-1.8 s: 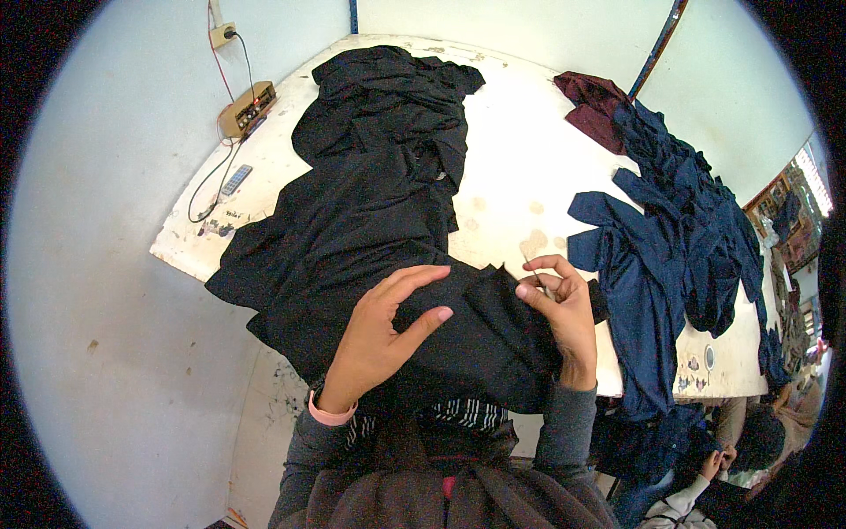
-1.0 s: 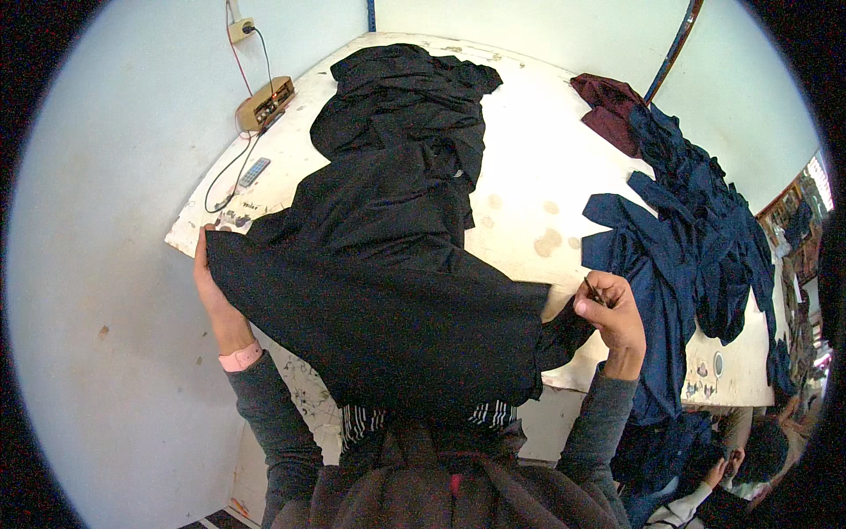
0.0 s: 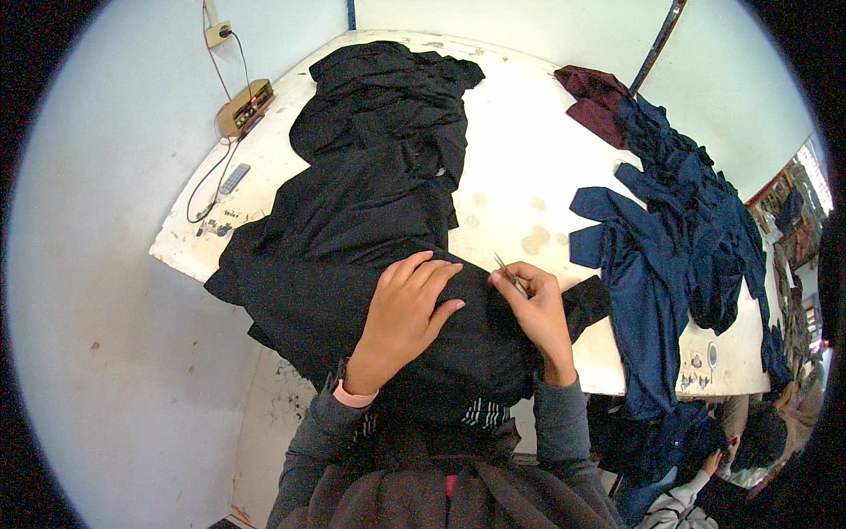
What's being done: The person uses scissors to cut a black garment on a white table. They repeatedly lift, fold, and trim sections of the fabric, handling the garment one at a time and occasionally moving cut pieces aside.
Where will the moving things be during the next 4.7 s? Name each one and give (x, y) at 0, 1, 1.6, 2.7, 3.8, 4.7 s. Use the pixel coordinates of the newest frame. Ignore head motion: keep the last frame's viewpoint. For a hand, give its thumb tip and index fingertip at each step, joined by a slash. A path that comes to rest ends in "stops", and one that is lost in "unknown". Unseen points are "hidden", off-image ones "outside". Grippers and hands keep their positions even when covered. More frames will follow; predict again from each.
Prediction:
black button-up shirt: (403, 331) (392, 326) (395, 326) (378, 324) (332, 301) (370, 272)
small thread scissors: (513, 279) (518, 279) (484, 319) (463, 328) (442, 318) (518, 337)
left hand: (459, 306)/(457, 264) (468, 341)/(474, 315) (458, 319)/(462, 263) (266, 189)/(239, 162) (113, 186)/(129, 170) (356, 397)/(335, 402)
right hand: (488, 285)/(489, 285) (493, 283)/(497, 280) (475, 308)/(487, 312) (438, 343)/(438, 338) (434, 334)/(448, 306) (507, 352)/(511, 300)

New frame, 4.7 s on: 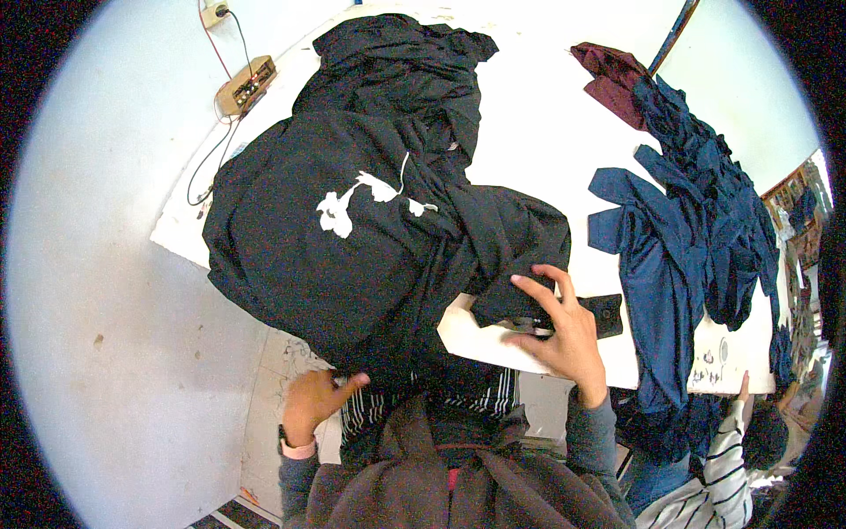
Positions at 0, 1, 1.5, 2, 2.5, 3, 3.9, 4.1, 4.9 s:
black button-up shirt: (377, 251) (383, 239) (368, 244) (359, 244) (399, 211) (407, 230) (389, 228) (392, 229) (397, 238)
small thread scissors: (531, 324) (623, 259) (420, 305) (415, 298) (627, 250) (674, 335) (422, 310) (422, 306) (459, 310)
left hand: (361, 381)/(340, 386) (269, 278)/(291, 259) (323, 277)/(329, 309) (314, 276)/(334, 291) (126, 147)/(136, 105) (260, 242)/(297, 211) (359, 286)/(360, 279) (358, 288)/(359, 285) (346, 285)/(343, 285)
right hand: (518, 339)/(525, 284) (598, 255)/(611, 228) (414, 317)/(414, 291) (403, 312)/(410, 280) (625, 262)/(623, 230) (675, 340)/(682, 319) (414, 316)/(420, 296) (418, 315)/(425, 298) (457, 319)/(465, 303)

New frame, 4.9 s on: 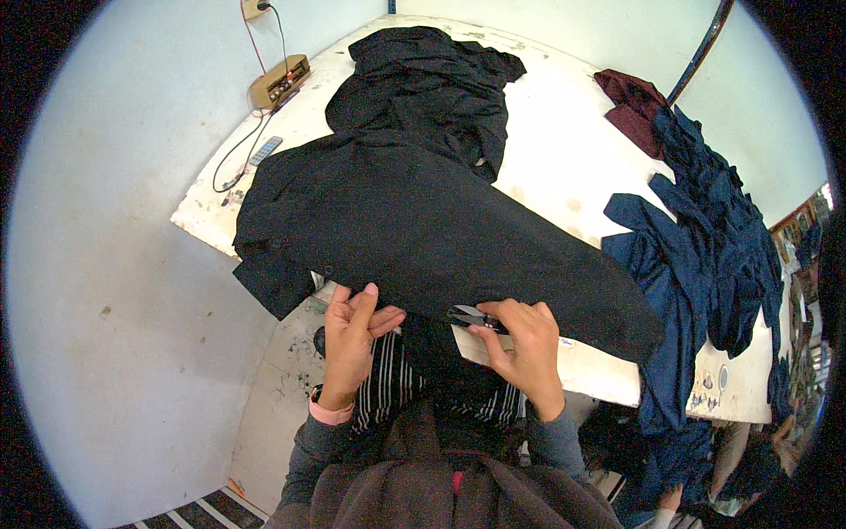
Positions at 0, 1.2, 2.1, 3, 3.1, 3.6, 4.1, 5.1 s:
small thread scissors: (477, 319) (513, 333) (470, 318) (512, 350) (514, 349) (562, 412) (551, 352) (530, 347)
left hand: (370, 285)/(366, 285) (353, 277)/(355, 271) (323, 197)/(312, 195) (321, 196)/(310, 194) (321, 196)/(309, 193) (320, 197)/(298, 180) (506, 359)/(501, 335) (490, 341)/(498, 328)
right hand: (475, 327)/(483, 312) (518, 341)/(522, 330) (479, 326)/(476, 309) (520, 359)/(520, 343) (523, 358)/(525, 342) (560, 408)/(557, 383) (514, 344)/(524, 339) (524, 349)/(537, 337)

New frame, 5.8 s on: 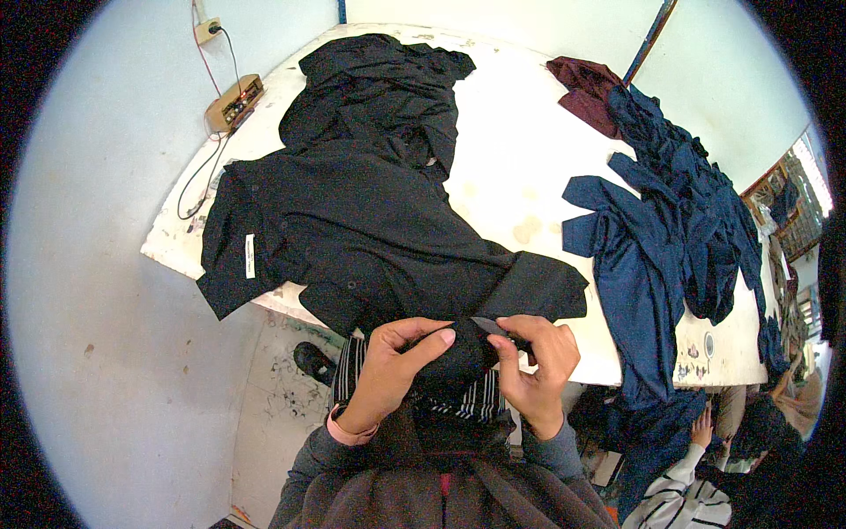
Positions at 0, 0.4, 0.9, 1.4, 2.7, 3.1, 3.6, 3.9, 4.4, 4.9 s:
black button-up shirt: (383, 242) (387, 243) (384, 243) (381, 247) (411, 269) stops
small thread scissors: (504, 333) (505, 356) (488, 340) hidden (572, 344) (469, 361) (470, 361) (473, 350) (469, 339) (460, 348)
left hand: (448, 336)/(456, 327) (461, 350)/(461, 334) (450, 340)/(442, 352) (433, 324)/(463, 287) (403, 393)/(408, 344) (395, 400)/(391, 393) (414, 403)/(408, 391) (412, 376)/(412, 359) (381, 366)/(376, 340) (401, 357)/(394, 346)
right hand: (488, 338)/(499, 329) (485, 349)/(490, 331) (477, 345)/(499, 331) (624, 411)/(629, 375) (556, 361)/(568, 328) (459, 374)/(472, 348) (454, 371)/(466, 344) (454, 360)/(467, 334) (453, 351)/(465, 325) (444, 358)/(455, 332)

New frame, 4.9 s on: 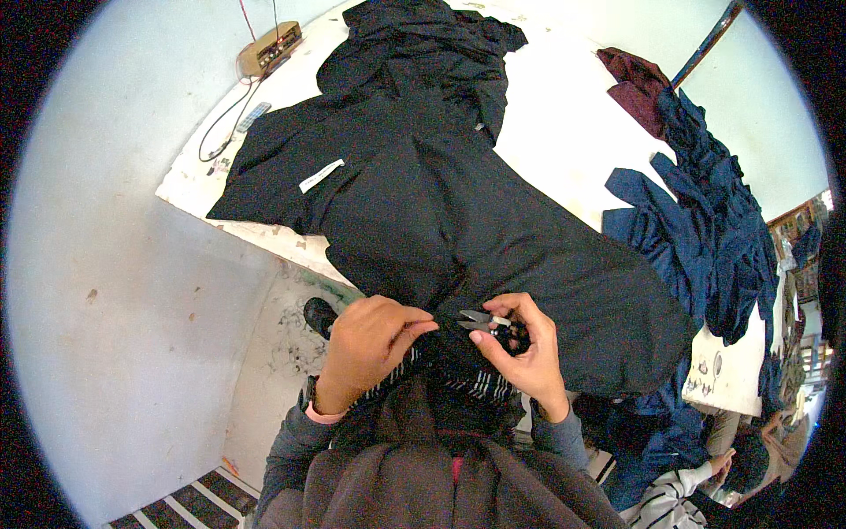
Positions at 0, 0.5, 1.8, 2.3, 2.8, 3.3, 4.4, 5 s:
small thread scissors: (492, 325) (460, 310) (524, 297) (482, 277) (460, 323) hidden (489, 339) (486, 335)
left hand: (429, 327)/(423, 314) (414, 304)/(411, 306) (455, 280)/(443, 271) (443, 274)/(433, 265) (379, 315)/(392, 295) (446, 369)/(460, 332) (444, 323)/(446, 318) (446, 327)/(444, 320)
right hand: (473, 333)/(489, 307) (447, 322)/(470, 308) (507, 303)/(521, 284) (471, 278)/(493, 274) (464, 332)/(455, 308) (479, 341)/(483, 352) (477, 343)/(481, 333) (475, 340)/(490, 335)

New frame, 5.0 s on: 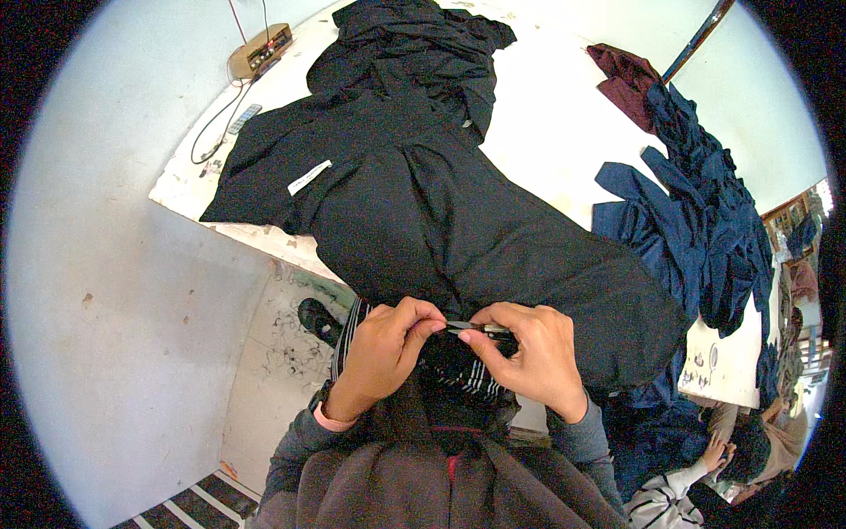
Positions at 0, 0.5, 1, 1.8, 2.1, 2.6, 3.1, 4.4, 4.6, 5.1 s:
black button-up shirt: (439, 241) (440, 240) (444, 236) (436, 233) (431, 233) (430, 234) (444, 233) (452, 229) (449, 228) (435, 215)
small thread scissors: (476, 329) (455, 340) (471, 326) (472, 310) (457, 314) (498, 296) (490, 323) (488, 295) (481, 296) (599, 323)
left hand: (436, 323)/(434, 315) (412, 326)/(408, 320) (297, 287)/(295, 279) (411, 326)/(408, 321) (410, 321)/(405, 318) (434, 337)/(421, 295) (430, 310)/(400, 248) (429, 310)/(403, 231) (429, 311)/(405, 232) (404, 262)/(383, 192)
right hand: (465, 334)/(481, 329) (448, 347)/(471, 339) (456, 346)/(480, 320) (460, 319)/(484, 294) (442, 324)/(457, 291) (471, 312)/(479, 303) (487, 314)/(470, 295) (499, 306)/(503, 286) (500, 303)/(497, 286) (579, 282)/(586, 259)

